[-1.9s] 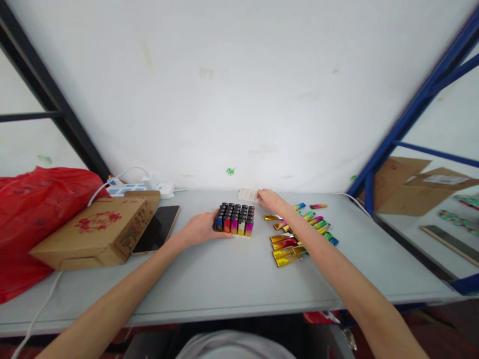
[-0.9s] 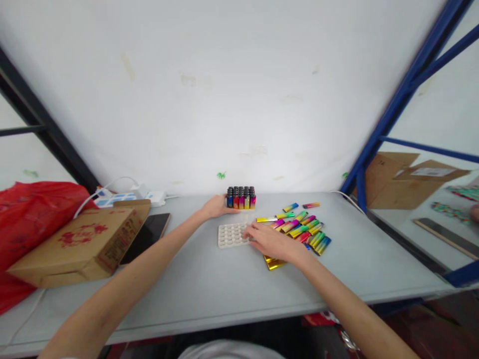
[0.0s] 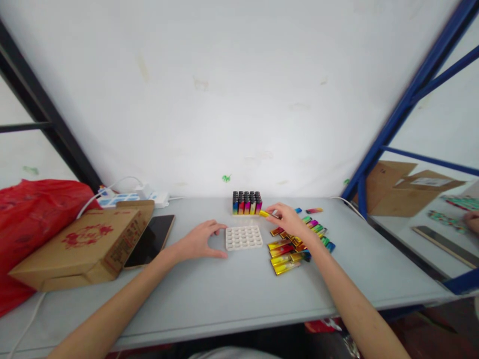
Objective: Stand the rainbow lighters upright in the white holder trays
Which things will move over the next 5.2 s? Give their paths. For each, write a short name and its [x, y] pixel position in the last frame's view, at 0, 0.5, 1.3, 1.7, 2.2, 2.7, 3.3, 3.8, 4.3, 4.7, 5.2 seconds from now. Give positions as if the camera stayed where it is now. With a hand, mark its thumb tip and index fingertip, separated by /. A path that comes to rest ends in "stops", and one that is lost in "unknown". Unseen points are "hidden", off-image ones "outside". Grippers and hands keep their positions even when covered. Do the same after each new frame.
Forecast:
silver-gold rainbow lighter: [266, 214] [262, 216] [263, 217] [248, 231] [234, 229] [230, 226] stops
green-gold rainbow lighter: hidden hidden hidden hidden hidden [290, 214] [281, 206] [259, 222] [263, 222] [258, 220] [240, 229]
right hand: [267, 217]/[266, 213] [260, 204]/[257, 210] [255, 214]/[264, 225] [245, 219]/[253, 229] [233, 228]/[237, 230] [286, 216]/[283, 213] [281, 210]/[281, 208] [260, 209]/[258, 219] [253, 218]/[263, 232] [250, 218]/[254, 228] [240, 229]/[244, 235]

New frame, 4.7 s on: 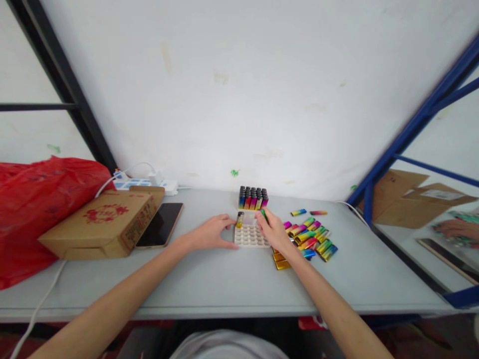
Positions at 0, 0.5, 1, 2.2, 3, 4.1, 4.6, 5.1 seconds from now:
green-gold rainbow lighter: [264, 215] [245, 223] [240, 222] stops
red-gold rainbow lighter: [319, 212] [319, 212] [319, 212] [313, 215] [289, 203] [270, 218] [248, 226] [243, 226]
right hand: [256, 213]/[259, 223] [246, 222]/[248, 229] [239, 229]/[244, 229] [310, 214]/[311, 217] [282, 198]/[284, 212] [262, 215]/[269, 224] [250, 218]/[256, 229] [244, 225]/[249, 230]

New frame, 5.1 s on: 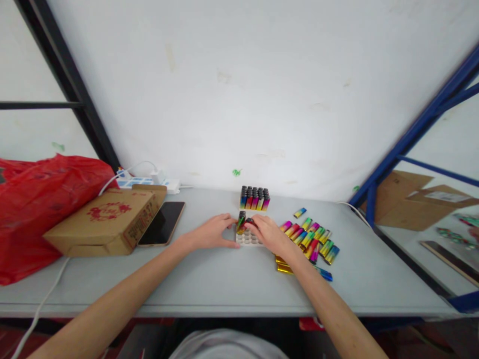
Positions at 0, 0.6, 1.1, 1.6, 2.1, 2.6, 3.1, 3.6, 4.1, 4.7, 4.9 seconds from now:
silver-gold rainbow lighter: [285, 269] [285, 269] [289, 268] [288, 228] [263, 207] [267, 215] [251, 229] [242, 232] stops
right hand: [245, 225]/[250, 230] [259, 224]/[261, 231] [294, 275]/[292, 271] [293, 226]/[292, 226] [259, 205]/[260, 216] [260, 213]/[265, 225] [250, 219]/[256, 229] [242, 231]/[243, 233] [265, 214]/[269, 225] [301, 245]/[303, 230] [302, 237]/[303, 224]

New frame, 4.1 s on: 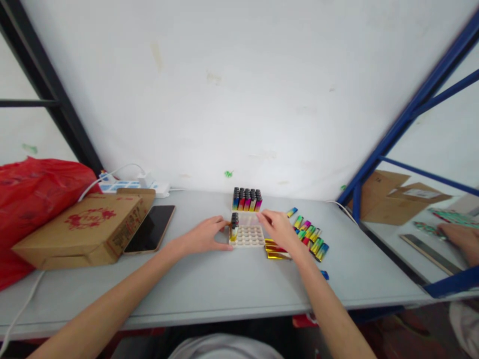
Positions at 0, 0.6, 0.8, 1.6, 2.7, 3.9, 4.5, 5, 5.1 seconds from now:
green-gold rainbow lighter: [299, 221] [299, 221] [298, 221] [267, 204] [262, 219] [241, 238] [233, 237] stops
right hand: [257, 215]/[262, 226] [293, 244]/[294, 229] [294, 237]/[295, 223] [265, 202]/[263, 205] [264, 205]/[262, 228] [241, 227]/[243, 234] [234, 238]/[238, 237] [253, 219]/[257, 230] [262, 212]/[264, 224]

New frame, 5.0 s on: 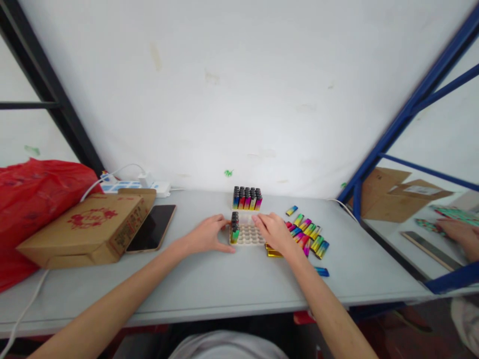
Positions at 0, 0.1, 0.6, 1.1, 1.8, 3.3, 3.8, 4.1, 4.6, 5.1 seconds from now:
magenta-gold rainbow lighter: [305, 223] [305, 223] [305, 223] [307, 218] [266, 200] [243, 220] stops
right hand: [253, 218]/[257, 229] [262, 211]/[264, 222] [310, 223]/[306, 217] [308, 217]/[308, 219] [272, 187]/[269, 193] [243, 215]/[250, 225] [241, 218]/[247, 224] [236, 223]/[241, 227] [285, 212]/[283, 214] [293, 213]/[293, 211]

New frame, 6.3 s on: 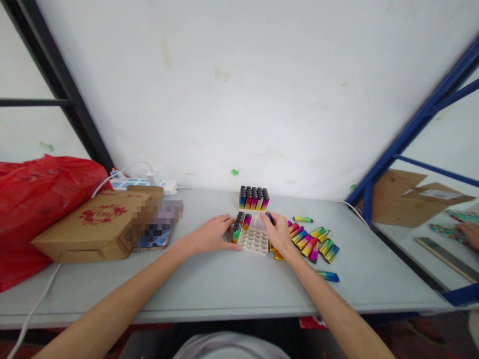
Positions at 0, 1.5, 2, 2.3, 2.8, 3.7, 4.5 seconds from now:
blue-gold rainbow lighter: [270, 218] [248, 224] stops
blue-gold rainbow lighter: [327, 276] [327, 276] [327, 276] [327, 276] [319, 259] [314, 261] hidden
green-gold rainbow lighter: hidden hidden hidden [321, 228] [321, 228] [319, 222] [274, 206]
right hand: [261, 213]/[269, 227] [245, 223]/[252, 230] [290, 220]/[288, 225] [326, 275]/[322, 249] [307, 256]/[307, 232] [307, 226]/[311, 213] [268, 201]/[267, 196]

